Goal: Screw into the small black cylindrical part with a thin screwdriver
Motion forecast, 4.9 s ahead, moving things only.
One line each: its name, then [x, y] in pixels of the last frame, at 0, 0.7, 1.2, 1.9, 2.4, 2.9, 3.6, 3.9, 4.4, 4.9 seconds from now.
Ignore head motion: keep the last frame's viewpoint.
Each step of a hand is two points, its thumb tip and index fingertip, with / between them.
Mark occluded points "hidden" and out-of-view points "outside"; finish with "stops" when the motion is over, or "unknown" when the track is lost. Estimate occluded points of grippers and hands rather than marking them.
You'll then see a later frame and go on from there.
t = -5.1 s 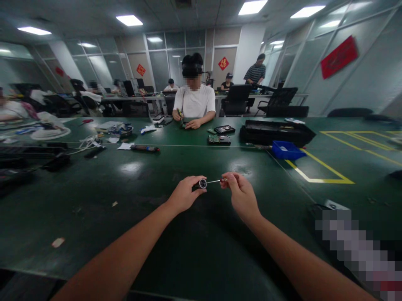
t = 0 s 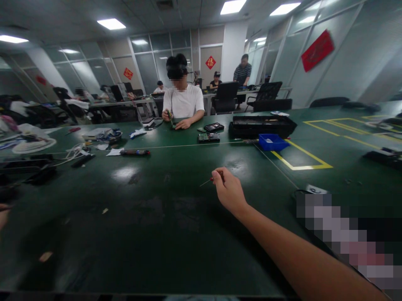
small black cylindrical part: hidden hidden hidden [70, 185] [170, 173] [193, 184] stops
right hand: [214, 172]/[212, 176] [213, 173]/[211, 177] [213, 173]/[211, 178] [215, 172]/[212, 177] [216, 170]/[214, 176] [209, 175]/[212, 182] [215, 174]/[214, 173] [215, 173]/[214, 173] [218, 171]/[216, 172] [210, 175]/[220, 188]

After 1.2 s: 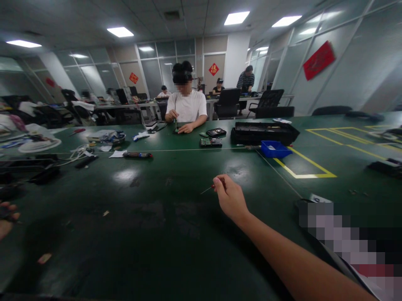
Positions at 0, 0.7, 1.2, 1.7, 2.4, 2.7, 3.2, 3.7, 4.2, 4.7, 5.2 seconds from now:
small black cylindrical part: hidden [73, 185] [172, 178] [195, 189] stops
right hand: [215, 179]/[213, 183] [217, 178]/[215, 183] [219, 176]/[216, 182] [212, 181]/[214, 187] [218, 180]/[216, 179] [217, 179]/[216, 179] [220, 177]/[219, 178] [213, 180]/[222, 195] [208, 190]/[206, 189] [212, 185]/[205, 183] [213, 182]/[210, 186]

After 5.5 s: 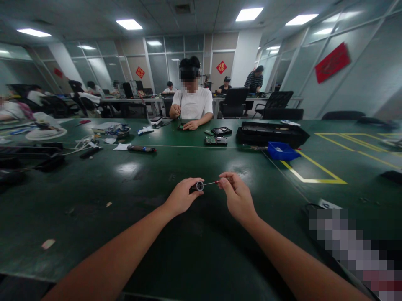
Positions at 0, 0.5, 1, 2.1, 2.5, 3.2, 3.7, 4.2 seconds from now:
right hand: [222, 178]/[220, 177] [224, 178]/[221, 175] [224, 174]/[220, 176] [220, 175]/[221, 181] [215, 183]/[218, 185] [224, 177]/[221, 176] [229, 172]/[225, 175] [223, 177]/[220, 177]

